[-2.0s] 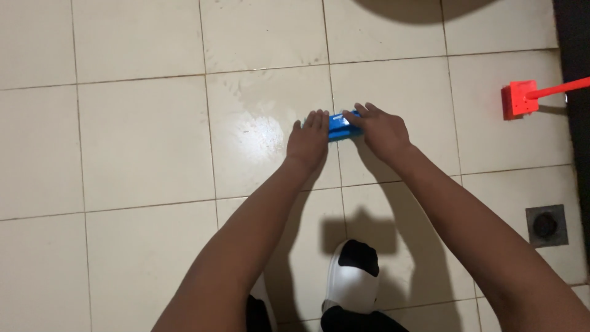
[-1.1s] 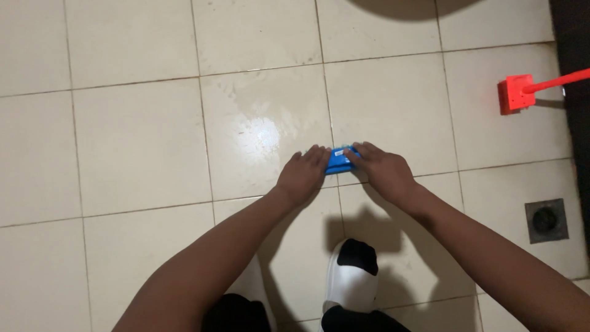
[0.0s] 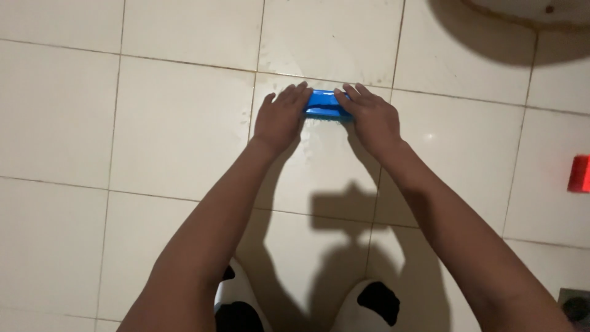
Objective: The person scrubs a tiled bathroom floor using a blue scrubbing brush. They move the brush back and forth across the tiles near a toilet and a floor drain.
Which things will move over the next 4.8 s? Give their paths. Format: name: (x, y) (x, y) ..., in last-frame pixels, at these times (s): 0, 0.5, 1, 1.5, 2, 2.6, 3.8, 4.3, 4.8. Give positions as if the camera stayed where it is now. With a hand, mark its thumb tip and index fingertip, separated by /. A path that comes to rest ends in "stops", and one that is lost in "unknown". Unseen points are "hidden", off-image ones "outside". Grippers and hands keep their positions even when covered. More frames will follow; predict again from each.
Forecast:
blue scrubbing brush: (324, 105) (284, 90) (290, 144) (297, 153) (290, 187) (293, 182) (285, 130) (282, 95) (273, 116)
left hand: (300, 115)/(309, 90) (261, 103)/(267, 76) (270, 157)/(276, 136) (274, 162)/(283, 141) (268, 198)/(278, 179) (270, 190)/(279, 173) (263, 138)/(272, 116) (258, 109)/(263, 82) (258, 134)/(257, 107)
right hand: (355, 115)/(336, 93) (309, 100)/(296, 74) (328, 153)/(302, 132) (336, 166)/(309, 145) (332, 204)/(303, 178) (332, 193)/(303, 173) (326, 139)/(293, 117) (317, 100)/(291, 79) (310, 118)/(280, 101)

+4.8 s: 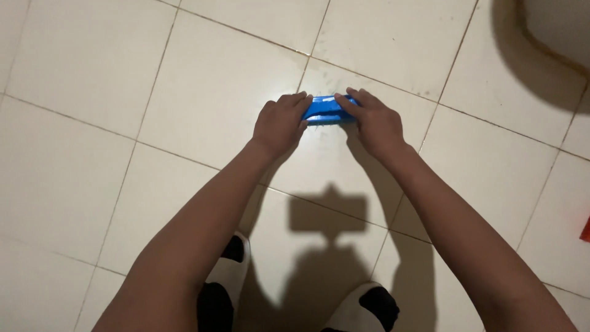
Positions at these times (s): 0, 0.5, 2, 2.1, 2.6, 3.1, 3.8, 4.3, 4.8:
blue scrubbing brush: (324, 110) (330, 116) (294, 82) (296, 79) (305, 90) (293, 97) (259, 135) (278, 95) (268, 127)
left hand: (305, 124)/(311, 97) (311, 125)/(315, 106) (273, 91)/(283, 65) (275, 89)/(285, 62) (281, 94)/(298, 73) (271, 91)/(287, 73) (237, 140)/(250, 120) (251, 98)/(268, 78) (247, 132)/(260, 112)
right hand: (360, 119)/(336, 96) (355, 128)/(342, 104) (338, 98)/(310, 66) (337, 98)/(311, 61) (339, 125)/(324, 78) (330, 132)/(312, 86) (304, 162)/(279, 130) (319, 119)/(295, 84) (311, 150)/(285, 117)

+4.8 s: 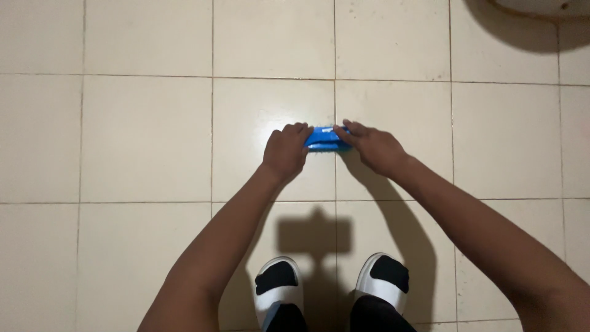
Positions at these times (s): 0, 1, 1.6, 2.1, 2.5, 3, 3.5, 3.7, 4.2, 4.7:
blue scrubbing brush: (323, 139) (329, 157) (326, 139) (326, 120) (327, 139) (326, 140) (328, 126) (327, 152) (327, 135) (330, 125)
left hand: (306, 150)/(312, 129) (311, 166)/(314, 155) (301, 144)/(313, 124) (300, 131)/(317, 106) (305, 148)/(318, 126) (310, 150)/(321, 128) (313, 135)/(322, 109) (309, 162)/(321, 137) (311, 146)/(321, 120) (313, 138)/(322, 108)
right hand: (366, 145)/(334, 126) (367, 163)/(339, 145) (370, 149)/(338, 128) (366, 129)/(337, 108) (365, 150)/(340, 129) (351, 154)/(336, 131) (353, 134)/(336, 112) (350, 161)/(336, 140) (354, 144)/(336, 122) (353, 132)/(335, 111)

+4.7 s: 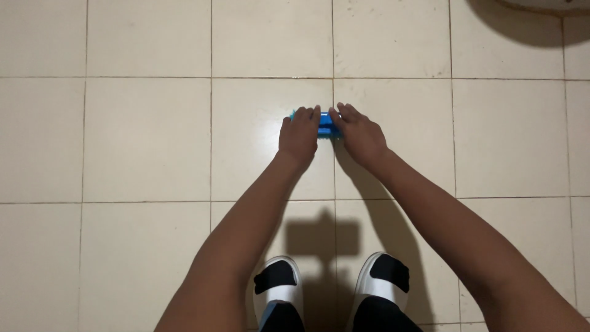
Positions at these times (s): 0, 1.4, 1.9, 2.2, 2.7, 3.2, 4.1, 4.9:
blue scrubbing brush: (325, 124) (326, 126) (324, 156) (324, 128) (325, 147) (324, 165) (318, 157) (323, 147)
left hand: (308, 138)/(317, 107) (310, 140)/(320, 108) (313, 171)/(322, 142) (308, 143)/(318, 111) (313, 161)/(321, 130) (312, 180)/(322, 151) (307, 172)/(316, 142) (312, 163)/(319, 133)
right hand: (349, 131)/(330, 111) (350, 133)/(333, 114) (357, 165)/(330, 146) (350, 133)/(332, 114) (355, 154)/(331, 137) (357, 172)/(330, 154) (347, 166)/(324, 148) (358, 155)/(330, 139)

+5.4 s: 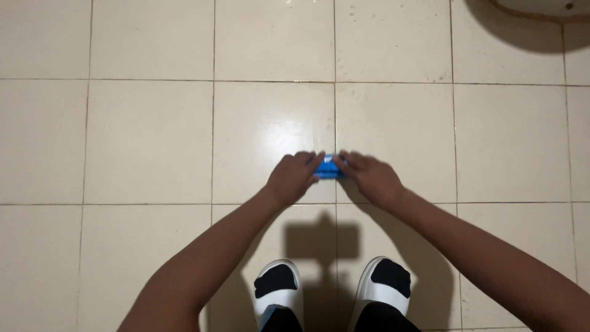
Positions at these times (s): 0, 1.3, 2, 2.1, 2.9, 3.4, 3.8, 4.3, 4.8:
blue scrubbing brush: (327, 167) (328, 132) (324, 145) (322, 132) (324, 144) (326, 169) (325, 146) (317, 184) (317, 139)
left hand: (316, 182)/(323, 153) (318, 148)/(323, 119) (312, 158)/(317, 131) (311, 143)/(316, 116) (313, 159)/(320, 132) (314, 182)/(320, 157) (315, 159)/(320, 132) (305, 200)/(310, 173) (307, 151)/(309, 125)
right hand: (362, 174)/(334, 157) (360, 137)/(336, 119) (357, 153)/(332, 135) (351, 138)/(329, 121) (356, 152)/(332, 134) (356, 177)/(335, 158) (358, 153)/(333, 133) (351, 195)/(325, 173) (347, 145)/(326, 126)

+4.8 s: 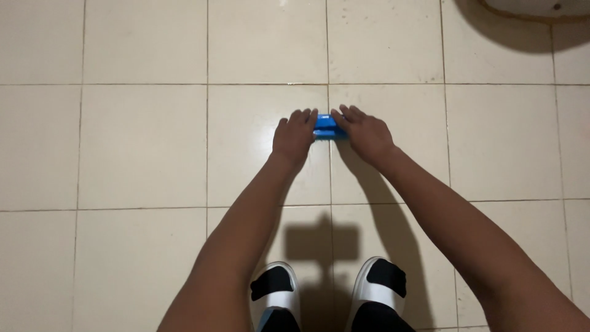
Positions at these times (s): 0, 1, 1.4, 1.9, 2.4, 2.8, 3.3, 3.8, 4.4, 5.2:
blue scrubbing brush: (324, 126) (324, 126) (320, 174) (318, 140) (322, 163) (320, 149) (326, 144) (343, 148) (334, 168) (321, 127)
left hand: (314, 139)/(316, 111) (314, 138)/(316, 110) (309, 190)/(311, 163) (307, 155)/(310, 127) (308, 178)/(313, 150) (308, 164)/(314, 139) (314, 161)/(317, 134) (329, 163)/(334, 138) (321, 184)/(326, 159) (308, 142)/(311, 116)
right hand: (356, 131)/(334, 112) (356, 131)/(334, 113) (353, 182)/(330, 162) (349, 144)/(328, 125) (352, 168)/(330, 150) (351, 157)/(328, 139) (358, 152)/(336, 132) (376, 153)/(352, 135) (366, 177)/(343, 159) (354, 137)/(332, 115)

